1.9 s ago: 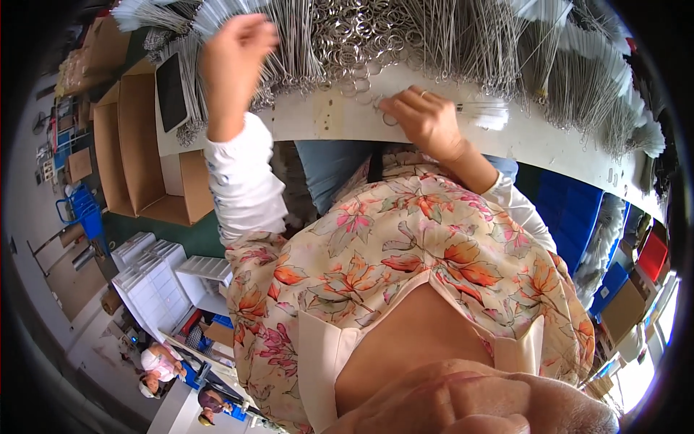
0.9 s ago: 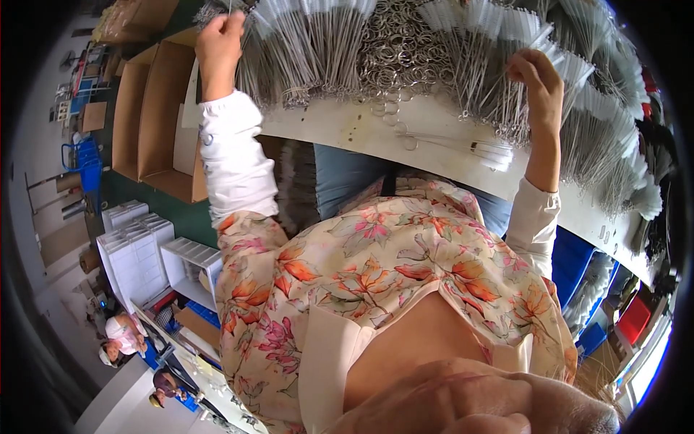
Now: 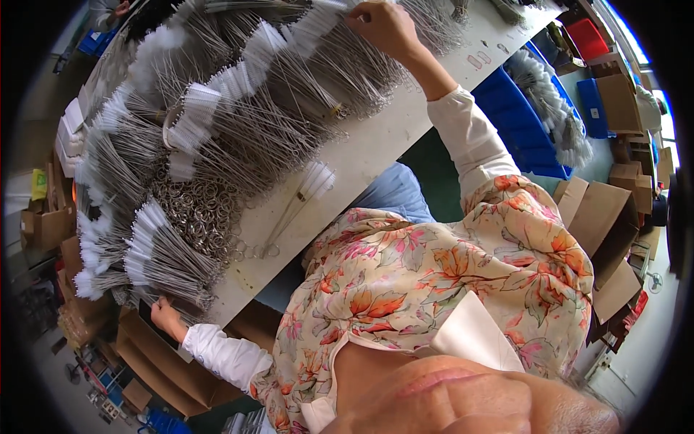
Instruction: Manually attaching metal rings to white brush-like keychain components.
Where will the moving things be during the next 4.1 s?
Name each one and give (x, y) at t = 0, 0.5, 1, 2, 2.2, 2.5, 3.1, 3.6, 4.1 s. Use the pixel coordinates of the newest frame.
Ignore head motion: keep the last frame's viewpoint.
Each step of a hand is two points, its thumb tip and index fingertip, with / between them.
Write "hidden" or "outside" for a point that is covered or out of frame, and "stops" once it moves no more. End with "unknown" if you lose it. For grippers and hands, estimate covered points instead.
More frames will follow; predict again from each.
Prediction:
bunch of white wire brushes: (297, 204) (297, 204) (297, 204) (297, 204) (297, 204) (297, 204) (297, 204) (297, 204) (308, 187)
bunch of white wire brushes: hidden hidden hidden (232, 203) (190, 220) (255, 258) (248, 249) (375, 152) (320, 193)
metal key ring: (258, 253) (258, 253) (258, 253) (258, 253) (258, 253) (258, 253) (258, 253) (258, 253) (271, 242)
left hand: (161, 295)/(166, 299) (146, 300)/(148, 297) (136, 299)/(138, 285) (225, 200)/(239, 198) (204, 209)/(213, 206) (243, 216)/(235, 212) (268, 294)/(201, 239) (255, 262)/(247, 257) (264, 241)/(261, 250)
right hand: (351, 20)/(356, 16) outside outside (206, 168)/(198, 168) (220, 161)/(215, 178) (222, 186)/(218, 207) (242, 259)/(236, 254) (348, 186)/(348, 180) (296, 234)/(289, 235)

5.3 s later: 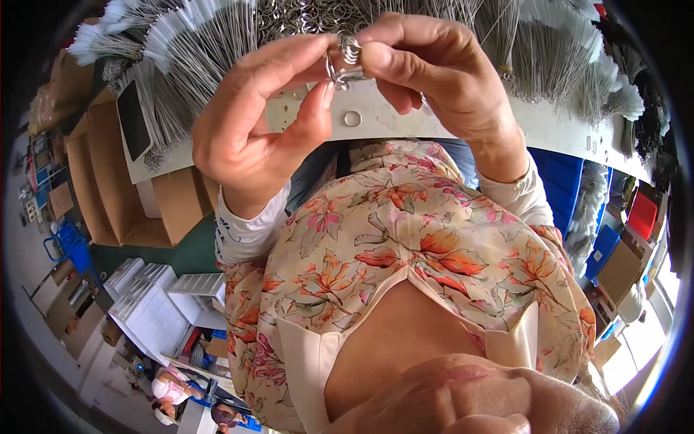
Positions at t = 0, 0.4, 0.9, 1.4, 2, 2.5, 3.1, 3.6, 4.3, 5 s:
bunch of white wire brushes: (363, 74) (373, 78) (412, 66) (427, 65) (383, 35) (360, 77) (200, 199) (275, 180) hidden hidden
bunch of white wire brushes: (356, 56) (354, 60) (371, 52) (380, 46) (364, 33) (341, 69) (205, 181) (279, 174) hidden hidden
metal key ring: (331, 71) (331, 45) (359, 32) (375, 14) (351, 16) (340, 14) hidden hidden hidden hidden
left hand: (320, 77)/(313, 40) (308, 45)/(314, 4) (321, 37)/outside (343, 20)/outside (329, 5)/(333, 3) outside/(322, 2) (109, 122)/(134, 104) (274, 165)/(273, 158) (240, 188)/(246, 181) outside
right hand: (369, 65)/(357, 66) (353, 47)/(331, 44) (373, 41)/(356, 27) (380, 44)/(372, 29) (370, 20)/(357, 19) (364, 44)/(352, 37) (341, 129)/(333, 122) (354, 67)/(355, 59) (364, 78)/(362, 71) unknown

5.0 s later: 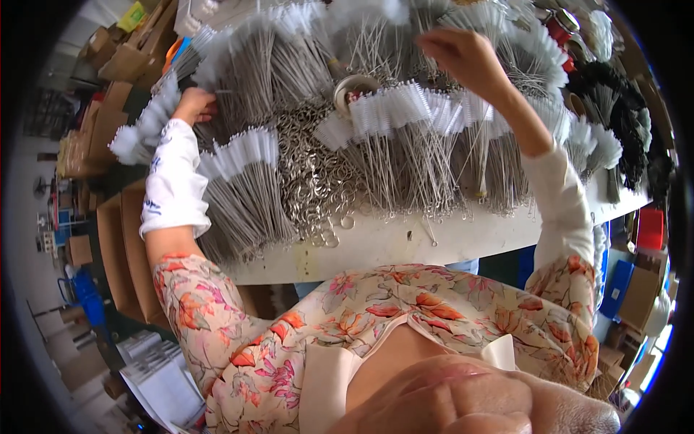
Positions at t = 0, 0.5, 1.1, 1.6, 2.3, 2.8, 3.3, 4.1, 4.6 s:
bunch of white wire brushes: hidden hidden hidden (108, 84) (191, 255) (212, 259) (235, 246) (302, 247) (401, 262)
left hand: (215, 95)/(215, 97) (192, 29)/(194, 36) (230, 57)/(229, 63) (116, 106)/(130, 86) (204, 271)/(220, 263) (224, 275)/(241, 270) (242, 258)/(261, 252) (315, 214)/(300, 211) (364, 316)/(305, 241)
right hand: (427, 45)/(423, 39) (369, 15)/(379, 24) (530, 28)/(534, 33) (550, 6)/(551, 7) outside outside outside (382, 180)/(358, 163) (362, 263)/(356, 260)

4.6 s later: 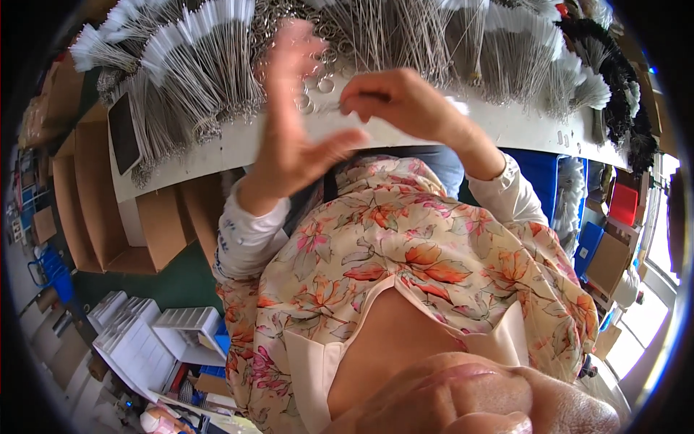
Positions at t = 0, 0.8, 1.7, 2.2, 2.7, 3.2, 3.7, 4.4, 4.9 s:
bunch of white wire brushes: (401, 106) (455, 131) (424, 104) (408, 96) (402, 97) (373, 108) (336, 108) (368, 116) (397, 123)
metal key ring: hidden hidden (320, 126) (308, 123) (306, 127) (301, 122) (300, 109) (303, 122) (329, 137)
left hand: (368, 140)/(300, 30) (326, 98)/(325, 88) (321, 112)/(330, 95) (312, 120)/(302, 78) (309, 125)/(306, 93) (303, 124)/(297, 90) (298, 112)/(292, 81) (297, 112)/(301, 83) (217, 46)/(215, 48)
right hand: (354, 105)/(345, 105) (407, 123)/(406, 120) (357, 128)/(348, 119) (347, 128)/(335, 121) (341, 137)/(329, 127) (333, 132)/(327, 123) (315, 93)/(306, 96) (327, 101)/(313, 97) (353, 133)/(341, 126)

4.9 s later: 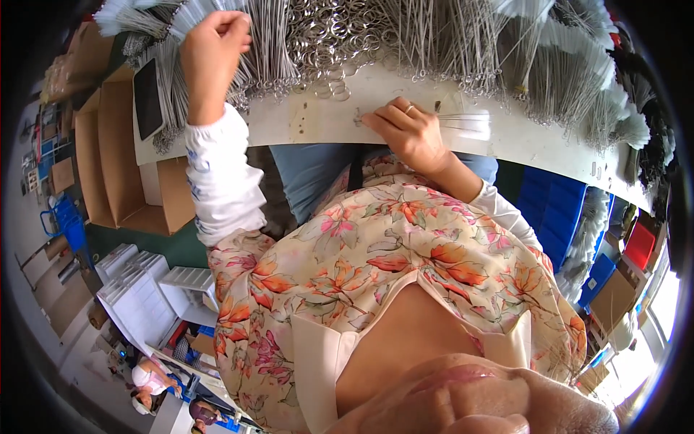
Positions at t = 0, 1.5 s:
bunch of white wire brushes: (432, 122) (413, 118)
metal key ring: (360, 119) (317, 116)
left hand: (249, 18)/(248, 20) (182, 73)/(182, 80)
right hand: (385, 127)/(373, 117) (564, 53)/(566, 57)

